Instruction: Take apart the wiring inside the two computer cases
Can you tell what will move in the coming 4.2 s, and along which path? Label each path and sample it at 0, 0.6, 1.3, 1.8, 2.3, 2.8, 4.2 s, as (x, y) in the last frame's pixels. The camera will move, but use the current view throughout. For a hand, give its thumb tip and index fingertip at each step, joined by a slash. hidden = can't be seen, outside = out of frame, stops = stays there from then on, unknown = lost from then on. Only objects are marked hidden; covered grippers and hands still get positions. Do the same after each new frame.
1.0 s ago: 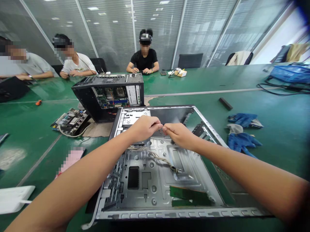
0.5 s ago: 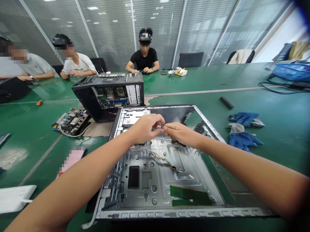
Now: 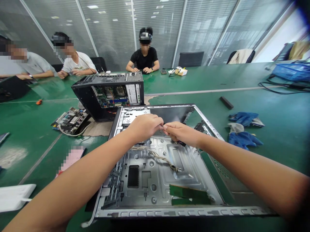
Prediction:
left hand: (161, 126)/(159, 127) (160, 125)/(156, 131) (160, 128)/(158, 132) (160, 128)/(159, 131) (160, 128)/(160, 128) (157, 128)/(163, 127) (159, 130)/(157, 134)

